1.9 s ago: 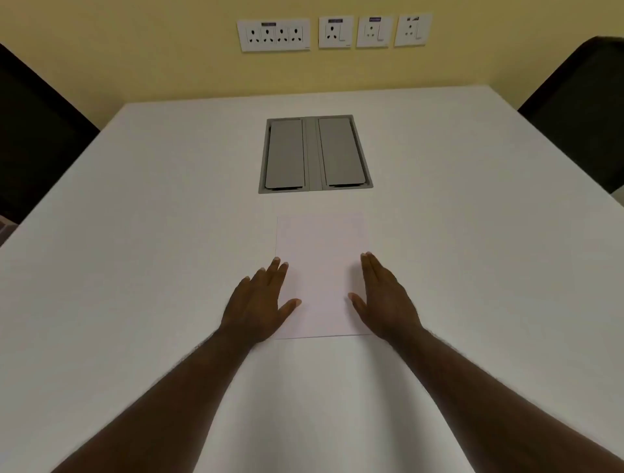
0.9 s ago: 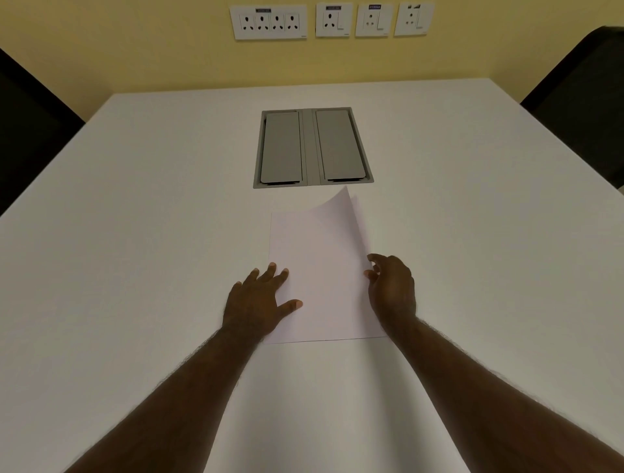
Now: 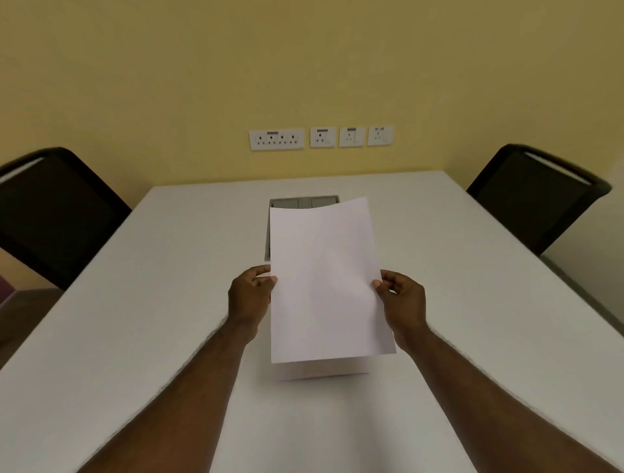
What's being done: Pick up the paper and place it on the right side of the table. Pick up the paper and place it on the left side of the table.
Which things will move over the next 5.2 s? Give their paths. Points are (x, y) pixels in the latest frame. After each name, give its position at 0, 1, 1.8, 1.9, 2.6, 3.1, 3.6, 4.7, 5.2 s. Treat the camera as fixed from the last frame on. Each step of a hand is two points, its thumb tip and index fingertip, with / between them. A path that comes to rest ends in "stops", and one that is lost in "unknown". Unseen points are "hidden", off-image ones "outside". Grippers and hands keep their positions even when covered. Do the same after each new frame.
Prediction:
white paper sheet: (328, 283) (500, 417) outside outside outside (519, 414) stops
white paper sheet: (322, 369) (322, 369) (322, 369) (322, 369) (322, 369) (322, 369) (322, 369) (322, 369) (313, 325)
left hand: (273, 278)/(270, 269) (461, 462)/(427, 400) outside outside outside outside outside/(427, 433) (294, 334)/(282, 306) (298, 340)/(286, 316)
right hand: (376, 283)/(377, 272) outside (617, 440)/(606, 429) (610, 441)/(599, 429) (609, 472)/(590, 433) (603, 460)/(591, 416) (492, 428)/(491, 375) (334, 329)/(347, 302) (342, 316)/(352, 304)

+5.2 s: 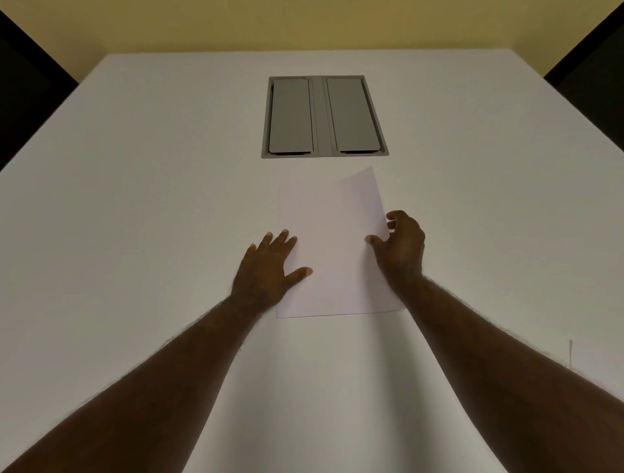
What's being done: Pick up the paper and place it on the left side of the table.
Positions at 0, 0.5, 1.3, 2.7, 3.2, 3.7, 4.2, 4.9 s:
white paper sheet: (331, 246) (331, 243) (322, 211) outside outside outside outside outside
left hand: (308, 266)/(292, 232) (308, 266)/(292, 233) (265, 207)/(249, 198) outside outside outside outside outside
right hand: (371, 236)/(387, 219) (386, 236)/(383, 215) (379, 213)/(380, 208) outside outside outside outside outside/(229, 396)

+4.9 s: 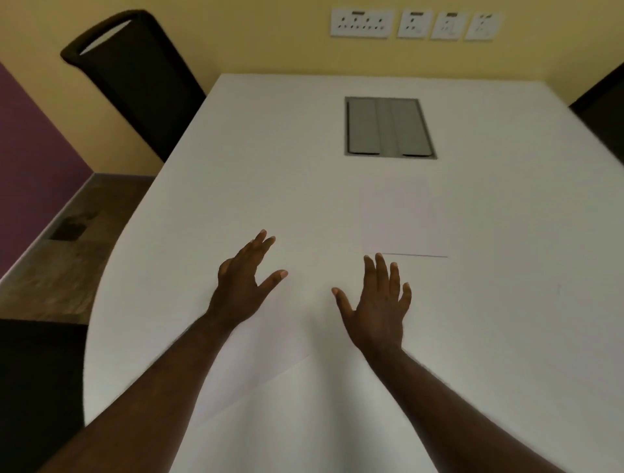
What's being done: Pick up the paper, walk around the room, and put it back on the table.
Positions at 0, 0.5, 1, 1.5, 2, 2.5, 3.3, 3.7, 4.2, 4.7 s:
white paper sheet: (402, 215) (402, 215) (402, 215) (401, 215) (401, 214) (408, 205) (510, 129) outside hidden hidden
left hand: (284, 272)/(272, 238) (394, 235)/(369, 205) (388, 219)/(372, 200) (386, 232)/(372, 212) (386, 232)/(374, 214) (389, 221)/(369, 198) (450, 126)/(445, 115) outside outside unknown
right hand: (338, 287)/(369, 257) (457, 233)/(474, 210) (433, 226)/(442, 204) (429, 216)/(440, 203) (445, 223)/(436, 210) (446, 208)/(445, 202) (599, 148)/(604, 136) outside unknown

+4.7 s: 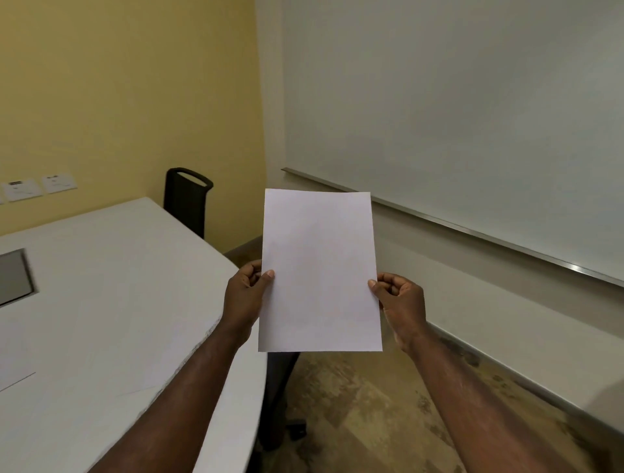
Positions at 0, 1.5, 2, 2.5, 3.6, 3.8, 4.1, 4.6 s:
white paper sheet: (320, 270) (332, 172) (283, 168) (240, 166) (138, 194) (128, 206) (120, 233) (129, 262)
left hand: (275, 269)/(275, 259) (318, 170)/(315, 167) (273, 159)/(270, 158) (237, 155)/(235, 154) (152, 170)/(146, 169) (144, 180)/(137, 180) (133, 199)/(126, 203) (135, 229)/(131, 234)
right hand: (373, 281)/(376, 275) (358, 166)/(358, 164) (306, 156)/(305, 155) (261, 152)/(260, 152) (154, 162)/(151, 161) (141, 172)/(139, 170) (127, 194)/(124, 195) (128, 219)/(125, 221)

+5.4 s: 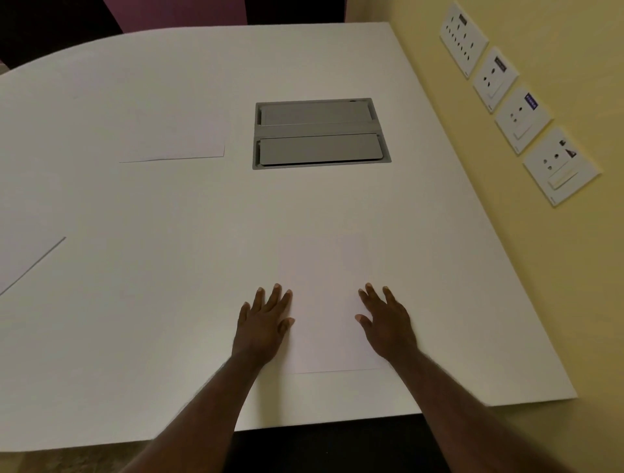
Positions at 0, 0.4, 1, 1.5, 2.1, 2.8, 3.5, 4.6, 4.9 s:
left hand: (288, 315)/(286, 288) (287, 312)/(283, 283) (124, 315)/(93, 257) unknown
right hand: (361, 312)/(363, 286) (358, 308)/(365, 280) (244, 273)/(241, 224) outside unknown

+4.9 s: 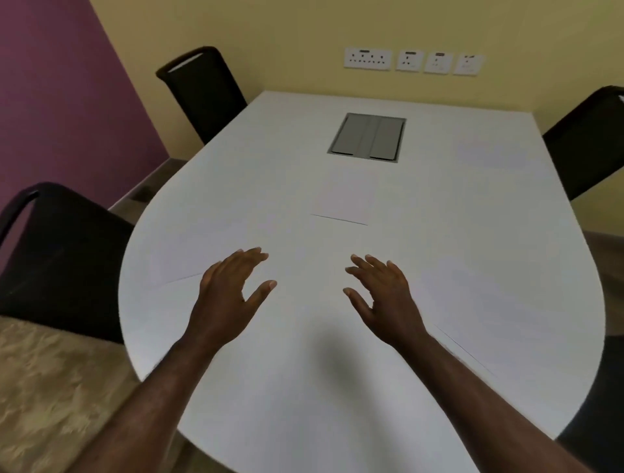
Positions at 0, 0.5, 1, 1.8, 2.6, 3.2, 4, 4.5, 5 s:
white paper sheet: (346, 195) (346, 195) (346, 195) (346, 195) (332, 184) (230, 188) outside outside outside
left hand: (271, 283)/(265, 256) (299, 228)/(298, 211) (308, 207)/(310, 195) (332, 204)/(330, 189) (298, 178)/(297, 161) (163, 204)/(153, 182) outside outside outside
right hand: (349, 291)/(349, 273) (349, 241)/(353, 228) (349, 219)/(355, 211) (361, 196)/(376, 193) (353, 195)/(356, 188) (259, 203)/(258, 192) outside outside outside

